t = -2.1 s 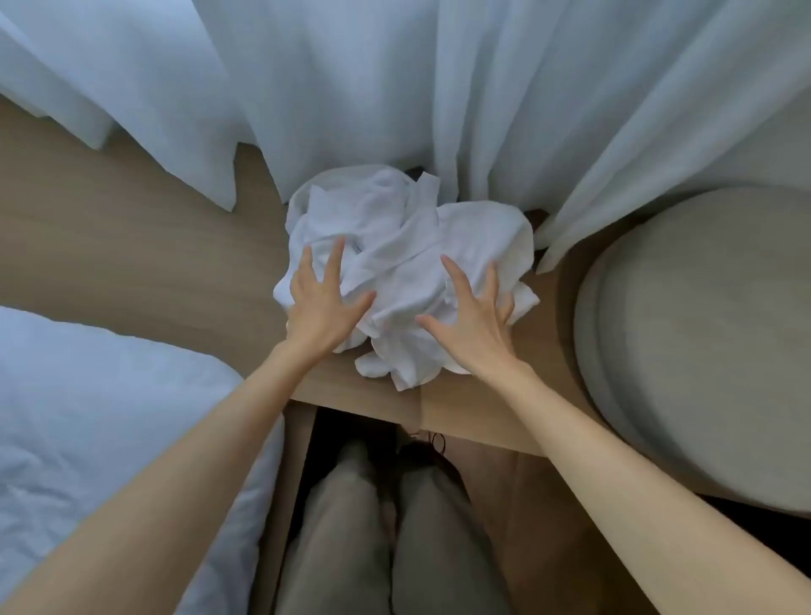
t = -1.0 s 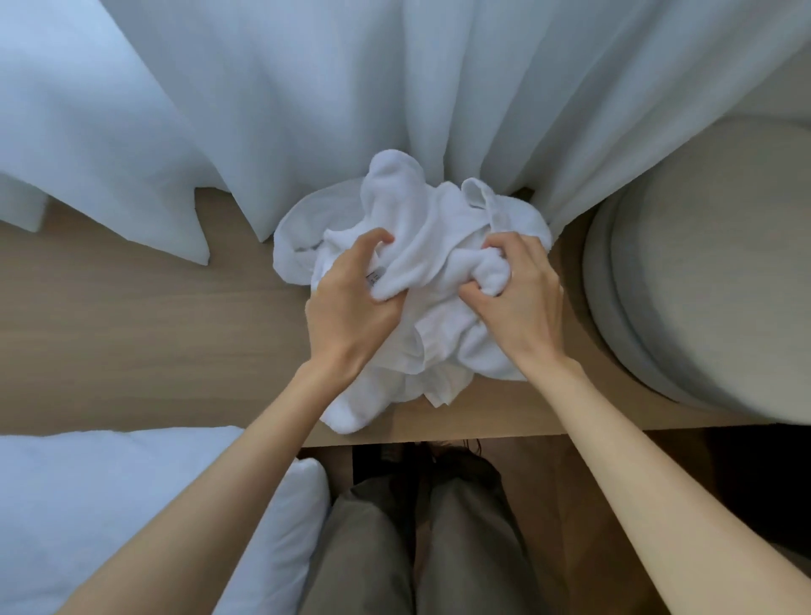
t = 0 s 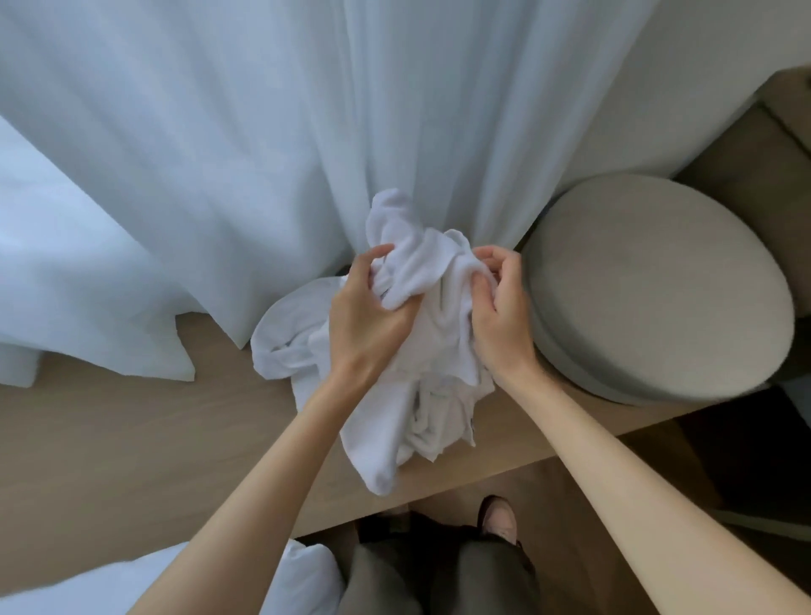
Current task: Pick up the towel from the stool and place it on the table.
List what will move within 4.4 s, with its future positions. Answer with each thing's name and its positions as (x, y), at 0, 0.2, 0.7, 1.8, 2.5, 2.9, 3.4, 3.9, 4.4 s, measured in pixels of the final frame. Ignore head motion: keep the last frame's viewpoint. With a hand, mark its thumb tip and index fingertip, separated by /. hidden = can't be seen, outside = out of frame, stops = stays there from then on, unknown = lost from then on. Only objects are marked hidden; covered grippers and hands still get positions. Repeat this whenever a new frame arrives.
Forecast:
crumpled white towel: (424, 311) (488, 266) outside outside outside stops
left hand: (419, 282)/(393, 248) (524, 201)/(490, 151) unknown
right hand: (474, 271)/(472, 258) (567, 227)/(599, 158) unknown

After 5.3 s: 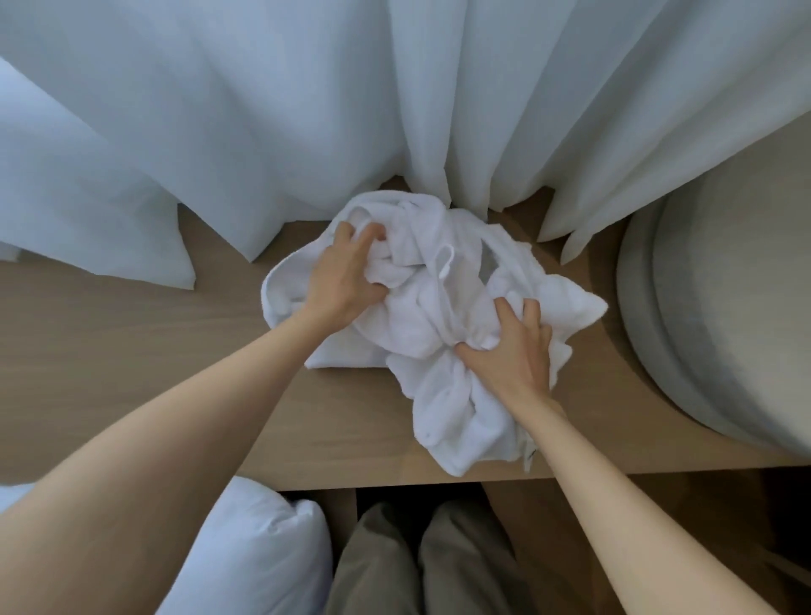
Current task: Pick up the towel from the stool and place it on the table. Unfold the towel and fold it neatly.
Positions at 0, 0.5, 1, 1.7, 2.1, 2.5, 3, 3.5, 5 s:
bundle of white towels: (431, 304) (629, 317) hidden hidden hidden hidden outside outside outside
left hand: (391, 282)/(380, 237) (611, 300)/(570, 168) unknown
right hand: (455, 337)/(484, 311) (799, 387)/outside unknown

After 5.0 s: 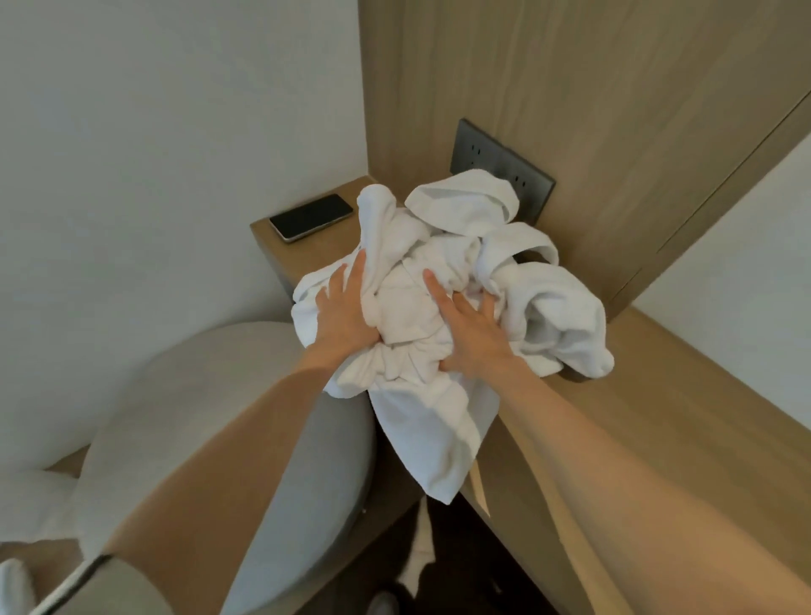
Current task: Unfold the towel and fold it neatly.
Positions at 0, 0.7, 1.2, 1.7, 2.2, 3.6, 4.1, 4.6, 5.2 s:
crumpled white towel: (539, 304) (524, 323) stops
white hand towel: (374, 260) (331, 289) (226, 273) outside outside outside outside outside outside
left hand: (379, 330)/(355, 252) (326, 258)/(310, 239) (203, 155)/(202, 160) unknown
right hand: (432, 359)/(435, 271) (390, 314)/(396, 265) (241, 277)/(258, 262) unknown

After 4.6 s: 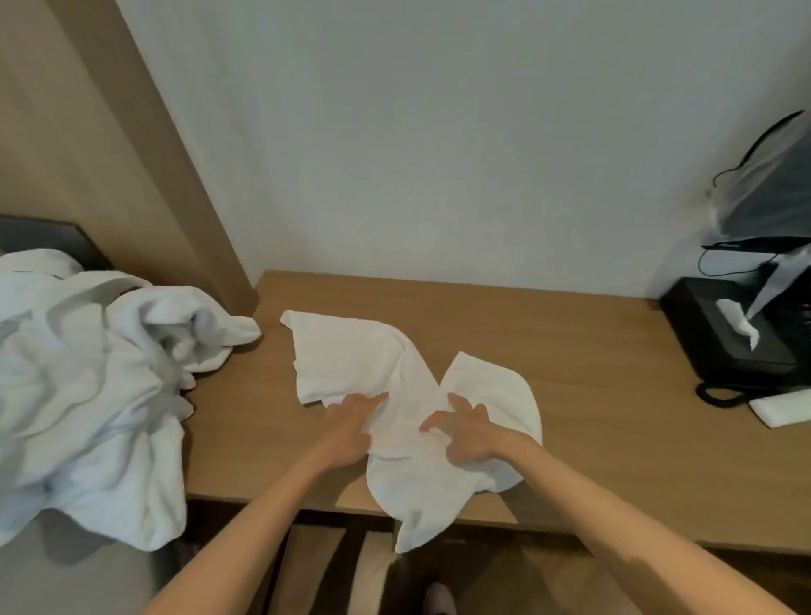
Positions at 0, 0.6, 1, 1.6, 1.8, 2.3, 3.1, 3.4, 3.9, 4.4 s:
white hand towel: (412, 412) (445, 355) (432, 347) (417, 353) (427, 326) (477, 205) (459, 205) (454, 273) (417, 343) (411, 343)
left hand: (369, 429)/(383, 389) (355, 371)/(366, 372) (385, 331)/(374, 299) (412, 361)/(417, 355) (418, 329)/(417, 325) (381, 217)/(387, 224) (276, 136)/(266, 158) (377, 181)/(369, 196) (382, 314)/(383, 293) (363, 309)/(367, 296)
right hand: (451, 445)/(420, 426) (531, 286)/(538, 287) (535, 361)/(531, 328) (449, 356)/(434, 343) (483, 291)/(467, 284) (610, 121)/(602, 66) (654, 92)/(632, 121) (534, 207)/(524, 233) (478, 323)/(467, 323) (425, 352)/(449, 349)

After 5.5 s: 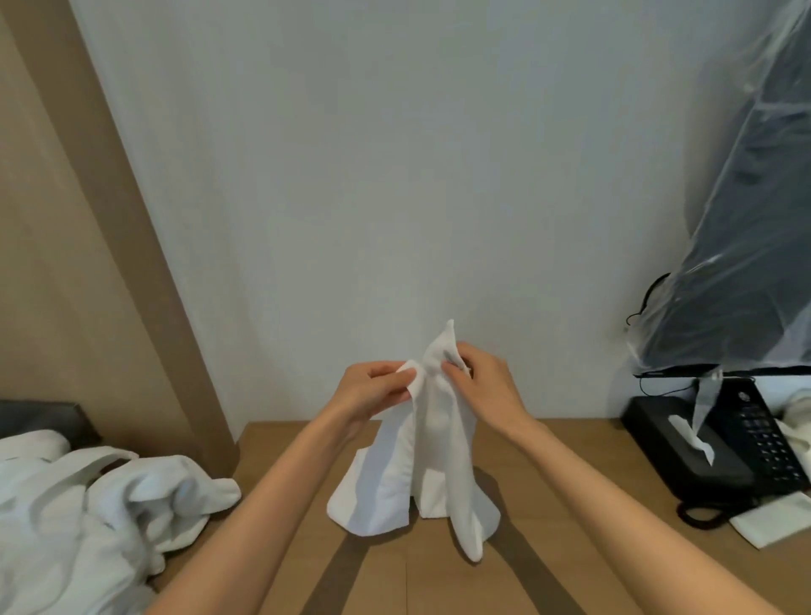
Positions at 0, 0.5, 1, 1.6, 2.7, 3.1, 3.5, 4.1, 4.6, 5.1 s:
white hand towel: (421, 450) (423, 461) (426, 466) (515, 427) (512, 455) (461, 447) (438, 446) (427, 424) (438, 446) (463, 457)
left hand: (413, 375)/(414, 371) (427, 363)/(428, 356) (437, 367)/(453, 365) (469, 391)/(472, 370) (445, 426)/(458, 409) (384, 402)/(387, 392) (329, 422)/(341, 397) (315, 383)/(318, 372) (340, 386)/(352, 381) (385, 418)/(380, 414)
right hand: (450, 364)/(449, 372) (454, 388)/(436, 352) (460, 384)/(451, 376) (520, 296)/(497, 295) (569, 319)/(565, 329) (587, 341)/(576, 342) (576, 329)/(579, 334) (550, 355)/(554, 338) (559, 373)/(569, 362) (580, 374)/(589, 362)

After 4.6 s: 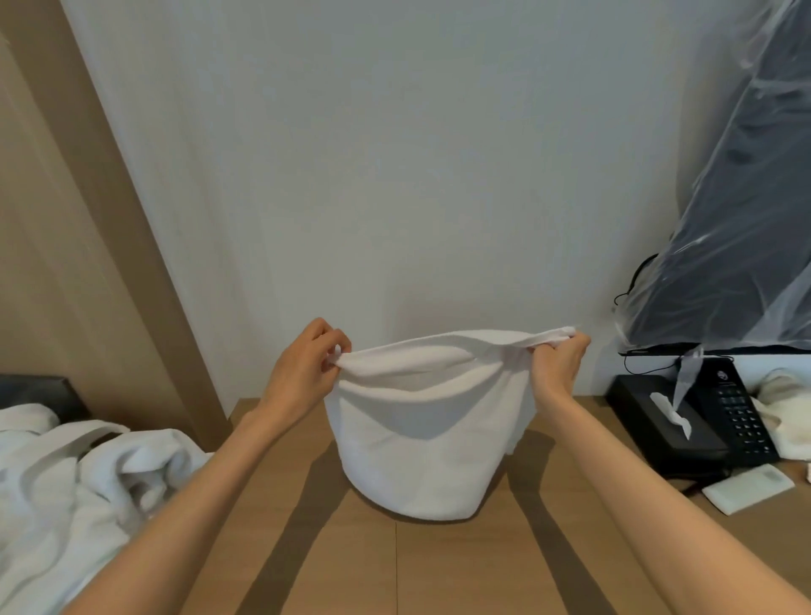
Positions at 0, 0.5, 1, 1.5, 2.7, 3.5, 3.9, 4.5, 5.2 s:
white hand towel: (428, 418) (453, 429) (449, 390) (423, 411) outside (423, 585) (413, 521) (410, 485) (417, 492)
left hand: (332, 360)/(344, 355) (377, 390)/(372, 387) (322, 316)/(320, 320) (281, 338)/(276, 334) (265, 496)/(270, 527) (299, 452)/(301, 460) (323, 420)/(325, 436) (373, 418)/(372, 399) (379, 424)/(375, 404)
right hand: (547, 350)/(557, 339) (568, 350)/(576, 338) (584, 315)/(588, 304) (550, 330)/(549, 325) (752, 519)/(772, 541) (545, 474)/(541, 474) (506, 445)/(503, 434) (481, 422)/(490, 420) (487, 432)/(496, 437)

